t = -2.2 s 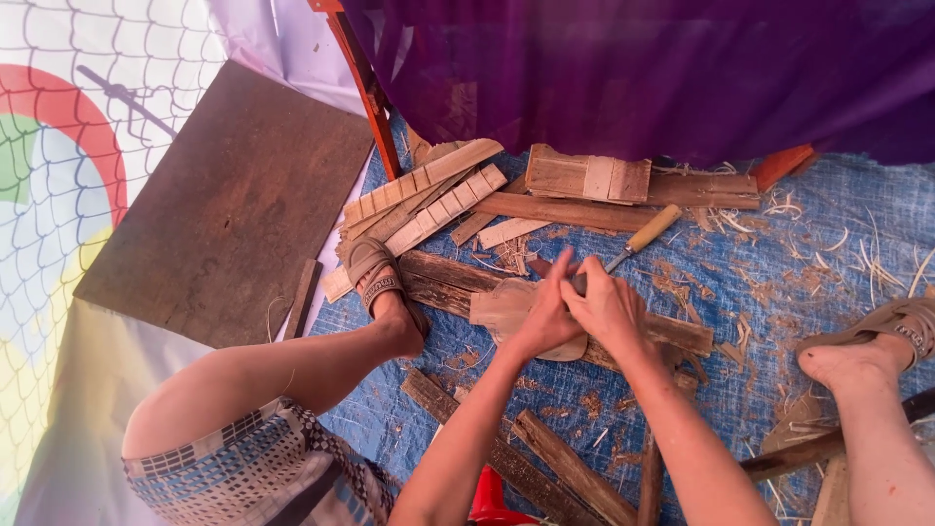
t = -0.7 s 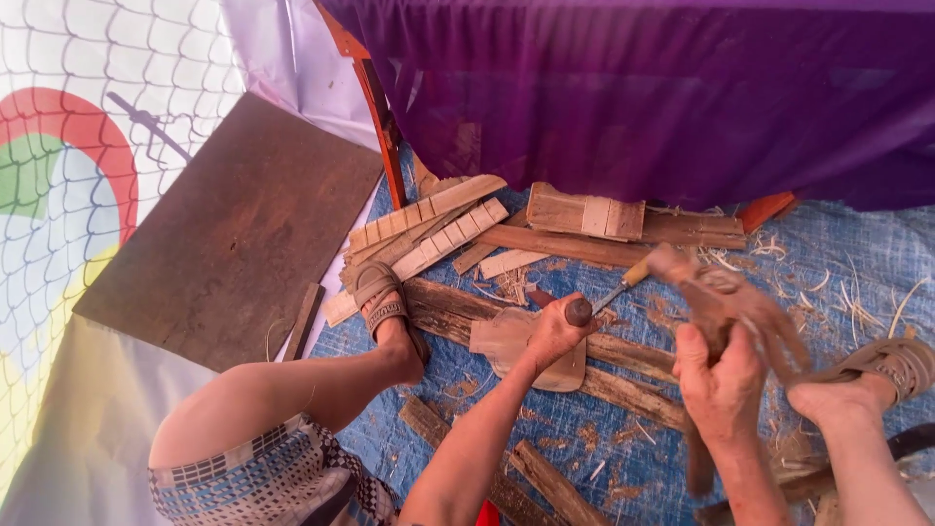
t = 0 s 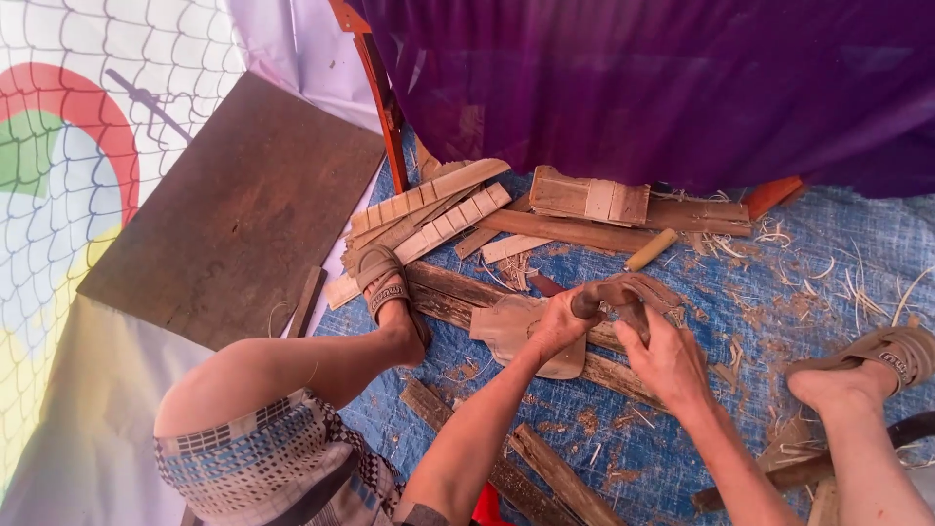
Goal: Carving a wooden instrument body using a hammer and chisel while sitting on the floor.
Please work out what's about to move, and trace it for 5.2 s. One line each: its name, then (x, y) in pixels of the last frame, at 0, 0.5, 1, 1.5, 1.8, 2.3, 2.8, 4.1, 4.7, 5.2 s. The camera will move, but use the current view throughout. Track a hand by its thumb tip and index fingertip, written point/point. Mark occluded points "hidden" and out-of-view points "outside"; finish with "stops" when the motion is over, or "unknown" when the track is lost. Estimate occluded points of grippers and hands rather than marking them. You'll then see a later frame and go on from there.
claw hammer with wooden handle: (638, 327) (641, 325) (676, 345) (648, 299) (632, 303) (629, 320) (646, 406) (637, 432) stops
chisel with dark brown handle: (581, 308) (585, 308) (581, 291) (576, 296) (577, 290) (573, 301) (575, 297) (634, 359) (599, 345) (660, 348)
left hand: (608, 320)/(598, 308) (606, 324)/(596, 312) (603, 307)/(592, 299) (599, 314)/(585, 305) (600, 308)/(587, 298) (590, 311)/(594, 287) (594, 315)/(589, 303) (494, 333)/(476, 305) (497, 332)/(480, 305) (508, 331)/(495, 301)
right hand: (621, 324)/(636, 339) (616, 324)/(633, 311) (658, 330)/(660, 335) (630, 296)/(633, 279) (638, 296)/(639, 271) (613, 320)/(627, 286) (637, 407)/(660, 403) (658, 354)/(662, 355) (612, 352)/(614, 334) (692, 354)/(690, 346)

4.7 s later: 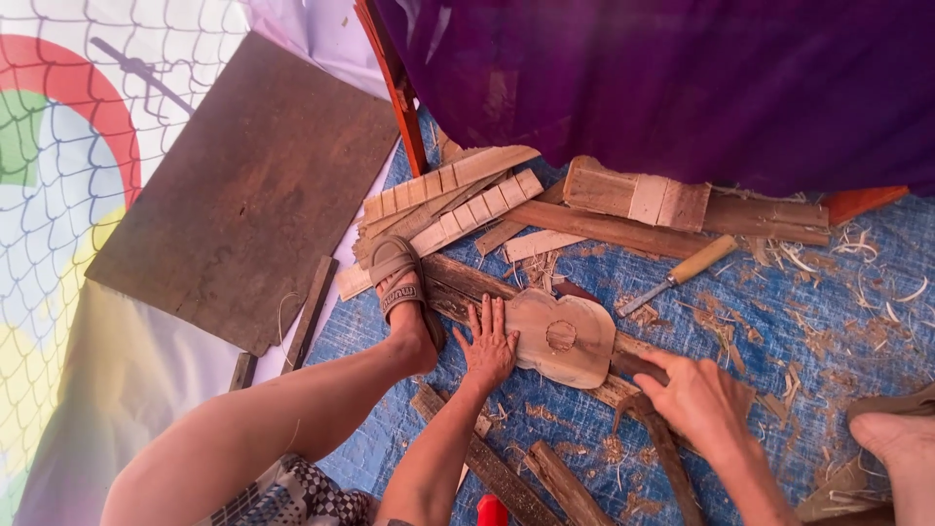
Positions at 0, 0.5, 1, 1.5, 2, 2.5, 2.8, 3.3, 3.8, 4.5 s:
claw hammer with wooden handle: (660, 443) (660, 443) (660, 443) (660, 443) (660, 443) (660, 443) (660, 443) (676, 428) (693, 364) (832, 428)
chisel with dark brown handle: (631, 362) (701, 369) (678, 375) (649, 376) (647, 372) (613, 316) (610, 301) (606, 300) (616, 306) (607, 312)
guitar-shaped wooden body: (558, 336) (558, 336) (552, 346) (555, 348) (547, 356) stops
left hand: (516, 328)/(499, 297) (528, 328)/(515, 294) (570, 333)/(543, 299) (522, 330)/(486, 300) (519, 330)/(490, 294) (634, 353)/(619, 257) (647, 324)/(642, 272) (630, 316)/(619, 308) (633, 327)/(630, 313) (629, 325)/(621, 314)
right hand: (645, 374)/(649, 351) (740, 383)/(737, 371) (712, 404)/(717, 381) (683, 398)/(689, 379) (680, 394)/(683, 372) (619, 322)/(620, 313) (668, 361)/(699, 322) (662, 430)/(667, 434) (676, 349)/(669, 335) (789, 388)/(774, 386)

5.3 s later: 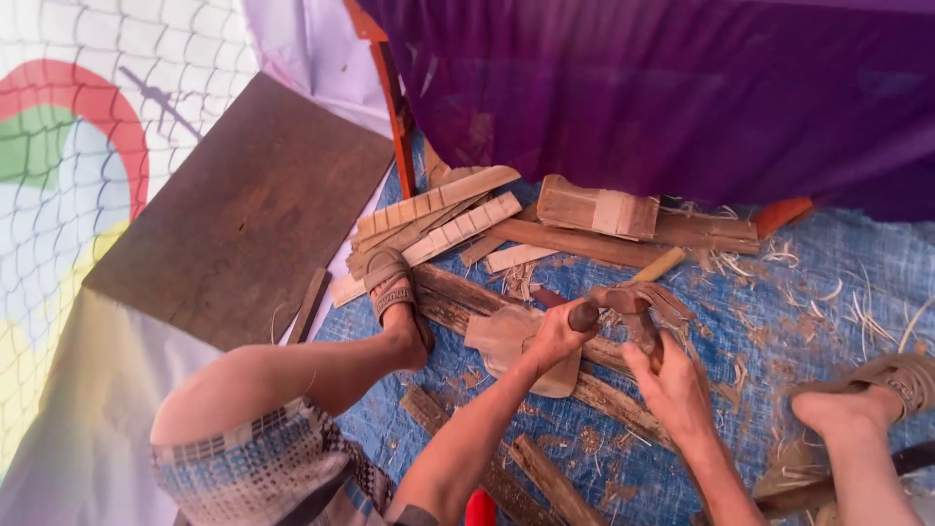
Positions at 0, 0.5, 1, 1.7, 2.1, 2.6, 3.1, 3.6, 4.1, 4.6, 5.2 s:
claw hammer with wooden handle: (650, 339) (683, 361) (668, 315) (683, 363) (650, 435) (663, 452) stops
chisel with dark brown handle: (580, 319) (589, 295) (590, 304) (586, 293) (586, 304) (570, 319) (620, 346) (611, 342) (602, 316) (620, 402) (599, 374)
left hand: (598, 323)/(598, 308) (604, 311)/(603, 298) (607, 316)/(602, 303) (599, 313)/(595, 298) (599, 319)/(596, 303) (481, 351)/(482, 308) (485, 355)/(487, 306) (481, 358)/(484, 307) (481, 361)/(486, 307) (489, 350)/(484, 303) (484, 349)/(478, 306)
right hand: (631, 347)/(646, 348) (675, 359)/(669, 367) (650, 325)/(667, 335) (661, 370)/(683, 372) (637, 400)/(663, 395) (571, 298)/(577, 306) (665, 336)/(662, 346) (626, 353)/(636, 348) (613, 327)/(624, 318) (632, 403)/(625, 408) (611, 387)/(619, 369)

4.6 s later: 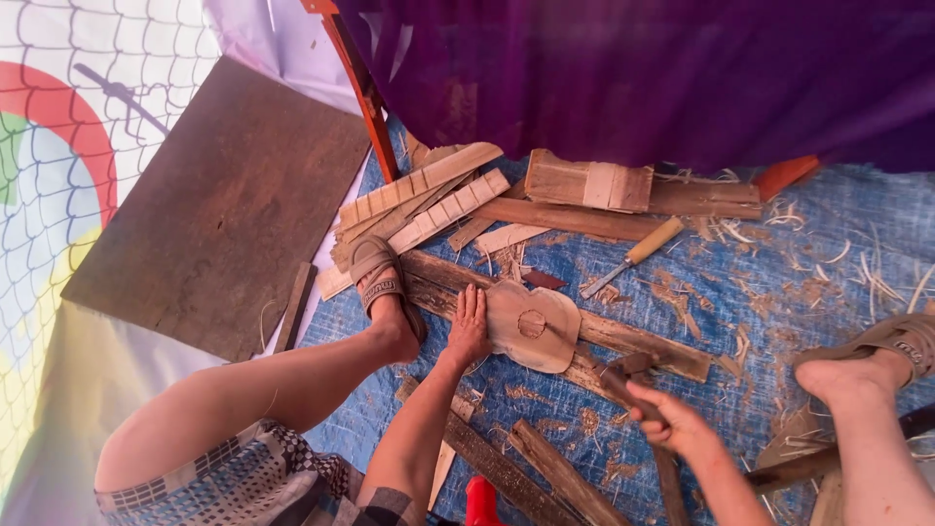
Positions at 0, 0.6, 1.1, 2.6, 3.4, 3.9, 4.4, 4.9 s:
chisel with dark brown handle: (617, 386) (593, 359) (623, 379) (635, 353) (648, 366) (599, 424) stops
guitar-shaped wooden body: (529, 324) (529, 324) (527, 329) (527, 328) (580, 308) (613, 331) (620, 321) (578, 302)
left hand: (485, 335)/(479, 288) (481, 335)/(473, 291) (525, 326)/(510, 302) (503, 335)/(487, 346) (533, 314)/(545, 307) (559, 317)/(565, 308) (578, 325)/(587, 301) (543, 310)/(551, 302)
right hand: (630, 386)/(624, 391) (607, 371)/(615, 352) (630, 393)/(633, 392) (677, 369)/(685, 360) (665, 388)/(672, 387) (714, 334)/(677, 324) (667, 345)/(658, 334) (639, 342)/(619, 340)

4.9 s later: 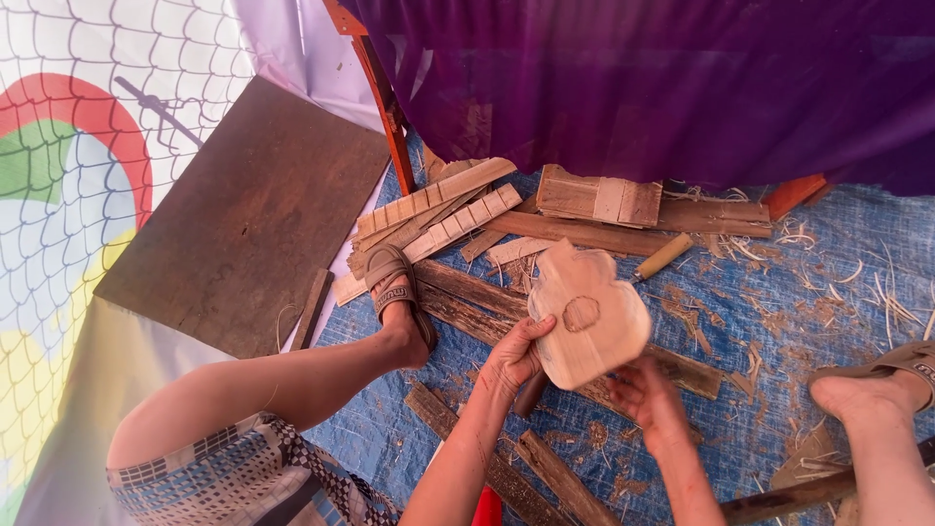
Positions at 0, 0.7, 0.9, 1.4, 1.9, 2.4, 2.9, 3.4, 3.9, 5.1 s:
chisel with dark brown handle: (533, 390) (471, 348) (497, 349) (550, 353) (662, 343) (614, 352) (599, 351) (600, 346) (631, 339) (584, 331)
guitar-shaped wooden body: (584, 314) (514, 292) (494, 300) (512, 286) (536, 335) (530, 329) (532, 337) stops
left hand: (550, 322)/(559, 314) (510, 297)/(547, 291) (492, 285)/(518, 281) (502, 298)/(501, 290) (519, 352)/(510, 347) (539, 371)/(538, 338) (511, 361)/(518, 332) (528, 372)/(498, 327) (531, 372)/(509, 362) (517, 371)/(502, 351)
right hand: (646, 356)/(626, 354) (545, 329)/(564, 302) (533, 335)/(517, 359) (548, 365)/(546, 352) (680, 376)/(689, 355) (642, 369)/(647, 355) (612, 360)/(626, 342) (607, 345)/(628, 334) (641, 335)/(665, 331) (595, 322)/(616, 317)

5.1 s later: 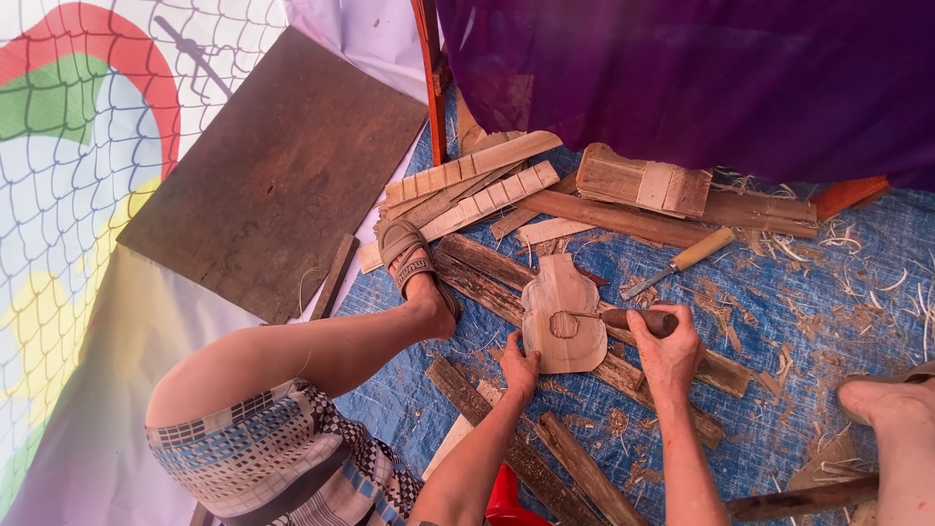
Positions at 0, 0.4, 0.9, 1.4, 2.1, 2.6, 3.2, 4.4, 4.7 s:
claw hammer with wooden handle: hidden hidden hidden (681, 408) (709, 323) (675, 369) (624, 412) (633, 405) (686, 294)
chisel with dark brown handle: (619, 319) (611, 296) (588, 272) (586, 272) (588, 274) (570, 265) (554, 260) (577, 264) (585, 266)
left hand: (537, 354)/(523, 333) (558, 336)/(523, 296) (614, 291)/(616, 251) (610, 283)/(601, 276) (607, 283)/(604, 273) (597, 276)/(587, 267) (579, 263)/(568, 262) (599, 273)/(592, 269) (613, 279)/(599, 274)
right hand: (630, 310)/(652, 307) (597, 297)/(618, 291) (600, 307)/(630, 272) (660, 400)/(683, 402) (695, 265)/(682, 261) (636, 325)/(635, 340) (592, 394)/(613, 407) (600, 384)/(608, 361) (654, 252)/(654, 278)

